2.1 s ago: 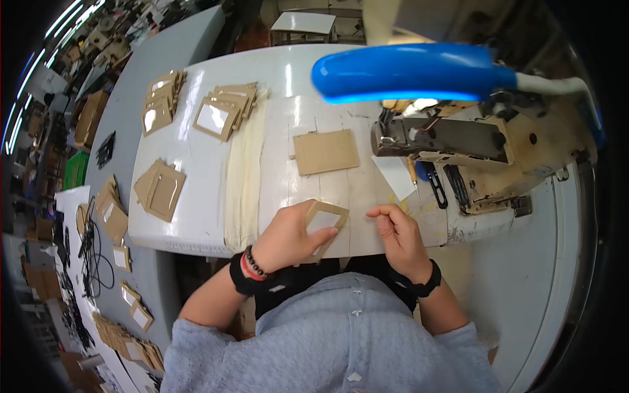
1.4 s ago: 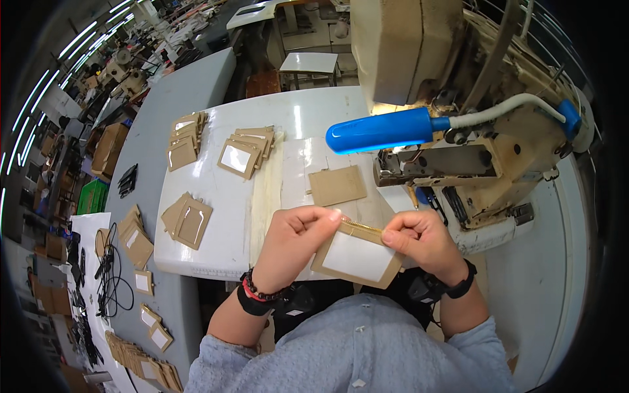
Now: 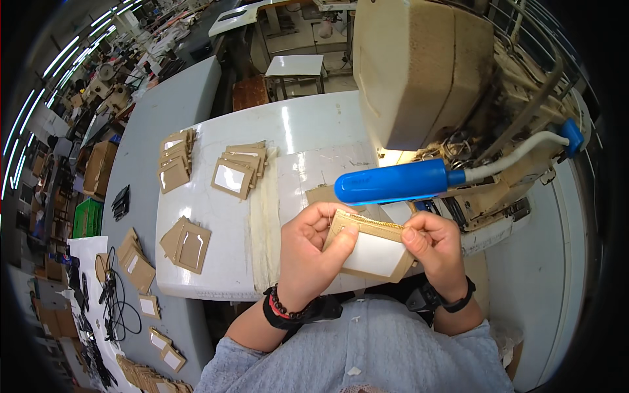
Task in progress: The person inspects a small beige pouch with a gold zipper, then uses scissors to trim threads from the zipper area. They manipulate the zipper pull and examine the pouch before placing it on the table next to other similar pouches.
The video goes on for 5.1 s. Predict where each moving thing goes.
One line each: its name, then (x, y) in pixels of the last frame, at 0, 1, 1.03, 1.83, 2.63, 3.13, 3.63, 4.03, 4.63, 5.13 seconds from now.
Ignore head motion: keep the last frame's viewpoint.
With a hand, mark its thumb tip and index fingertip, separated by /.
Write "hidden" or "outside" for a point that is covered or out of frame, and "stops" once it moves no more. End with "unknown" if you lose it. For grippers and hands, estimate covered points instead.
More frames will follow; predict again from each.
left hand: (352, 228)/(353, 213) (350, 227)/(350, 215) (351, 227)/(350, 215) (349, 231)/(348, 219) (341, 231)/(347, 222) (340, 229)/(347, 220) (342, 228)/(349, 223) (339, 229)/(345, 226) (333, 230)/(342, 225) (331, 228)/(341, 227)

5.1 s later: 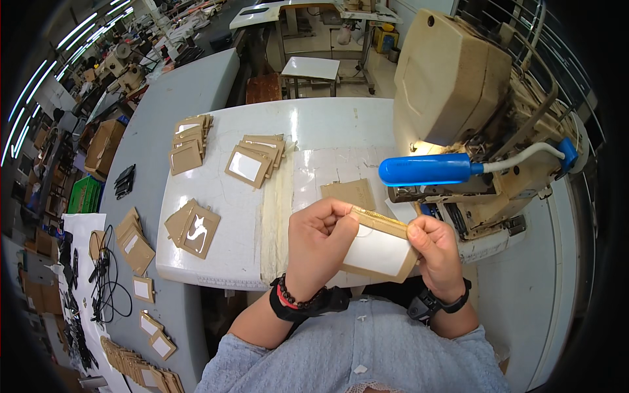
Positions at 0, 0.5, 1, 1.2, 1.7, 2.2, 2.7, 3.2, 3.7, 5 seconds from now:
beige zipper pouch with clear window: (377, 247) (378, 246) (378, 251) (377, 253) (381, 252) (383, 254) (382, 260) (379, 259) (378, 258) (325, 248)
left hand: (351, 218)/(361, 218) (352, 210)/(359, 221) (328, 211)/(358, 218) (327, 214)/(357, 219) (343, 222)/(354, 222) (365, 230)/(361, 229) (360, 239)/(365, 230) (359, 235)/(362, 234) (352, 234)/(363, 228) outside

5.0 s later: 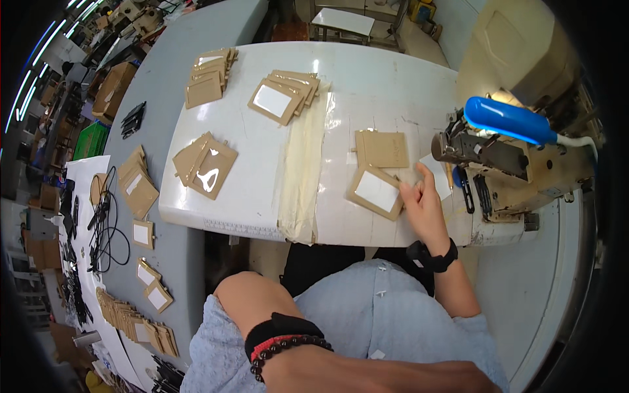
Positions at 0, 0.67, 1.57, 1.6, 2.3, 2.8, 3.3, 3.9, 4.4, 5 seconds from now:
beige zipper pouch with clear window: (375, 193) (392, 198) (366, 192) (366, 192) (357, 203) (355, 211) (355, 221) stops
black thread snips: (466, 192) (466, 192) (466, 192) (466, 192) (466, 192) (466, 192) (466, 192) (477, 193) (385, 220) (378, 214)
right hand: (408, 186)/(415, 167) (447, 182)/(445, 177) (478, 208)/(470, 210) (483, 210)/(475, 212) (434, 198)/(440, 191) (457, 192)/(463, 186) (472, 190)/(474, 184) (479, 200)/(480, 192) (383, 229)/(394, 216) (375, 220)/(391, 219)

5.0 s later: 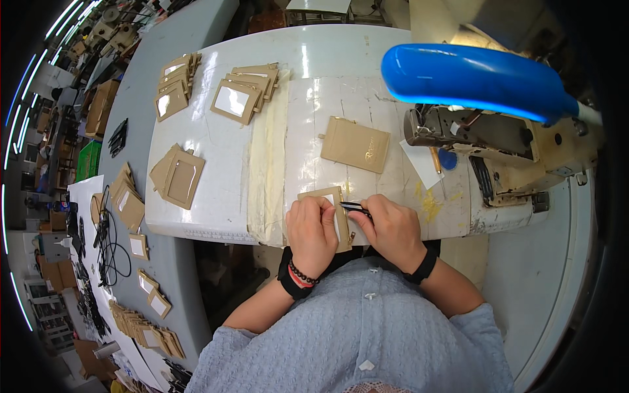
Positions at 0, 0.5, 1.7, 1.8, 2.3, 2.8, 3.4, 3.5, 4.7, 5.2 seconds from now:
beige zipper pouch with clear window: (327, 219) (327, 219) (331, 219) (331, 219) (332, 219) (329, 218) (329, 218) (329, 218) (330, 203) (328, 205)
black thread snips: (358, 208) (357, 208) (378, 166) (379, 166) (389, 197) (357, 209) (357, 209) (358, 209) (365, 199) (363, 213)
right hand: (353, 216)/(371, 213) (352, 216)/(371, 210) (357, 167)/(359, 176) (358, 167)/(359, 176) (383, 204)/(392, 189) (357, 218)/(366, 211) (356, 215)/(366, 211) (356, 215)/(366, 210) (351, 208)/(352, 197) (363, 213)/(357, 203)

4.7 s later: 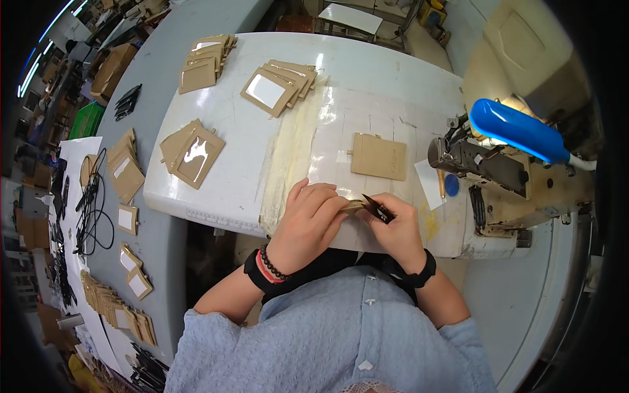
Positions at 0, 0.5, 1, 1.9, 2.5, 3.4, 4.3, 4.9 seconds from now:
beige zipper pouch with clear window: (346, 207) (345, 209) (335, 208) (348, 179) (351, 218) (346, 240) (345, 214) (349, 211)
beige pouch with gold logo: (378, 157) (378, 157) (378, 157) (378, 157) (396, 180) stops
black thread snips: (377, 209) (376, 221) (433, 208) (435, 200) (422, 199) (372, 158) (381, 219) (380, 210)
left hand: (338, 218)/(345, 203) (336, 210)/(343, 207) (340, 218)/(344, 212) (359, 169)/(351, 156) (360, 211)/(359, 200) (352, 236)/(345, 225) (345, 224)/(344, 219) (346, 212)/(347, 206)
right hand: (362, 215)/(365, 205) (373, 221)/(371, 211) (418, 212)/(424, 208) (424, 204)/(431, 200) (431, 212)/(433, 196) (377, 168)/(377, 147) (362, 236)/(371, 222) (355, 217)/(365, 215)

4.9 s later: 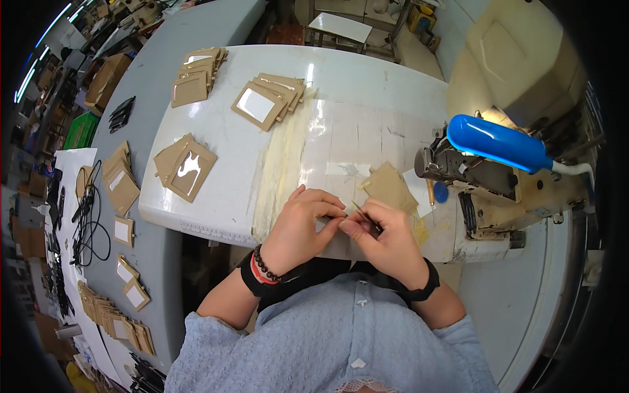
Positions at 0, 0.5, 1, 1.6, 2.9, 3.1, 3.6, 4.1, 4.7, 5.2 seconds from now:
beige zipper pouch with clear window: (339, 222) (342, 225) (343, 231) (349, 231) (338, 221) (341, 217) (344, 220) (343, 242) (331, 266) (333, 280)
black thread snips: (369, 220) (395, 200) (366, 227) (358, 226) (411, 181) stops
left hand: (336, 223)/(337, 217) (341, 222)/(342, 216) (341, 224)/(341, 220) (342, 225)/(343, 220) (309, 209)/(310, 203) (211, 188)/(203, 162) (317, 216)/(327, 199) (330, 218)/(338, 211) (337, 221)/(337, 232) (339, 248)/(344, 236)
right hand: (345, 227)/(354, 225) (375, 213)/(382, 192) (371, 239)/(376, 224) (378, 231)/(378, 225) (347, 236)/(354, 219) (355, 234)/(362, 222) (356, 239)/(363, 223) (345, 228)/(345, 221) (347, 233)/(349, 226) (355, 253)/(358, 249)

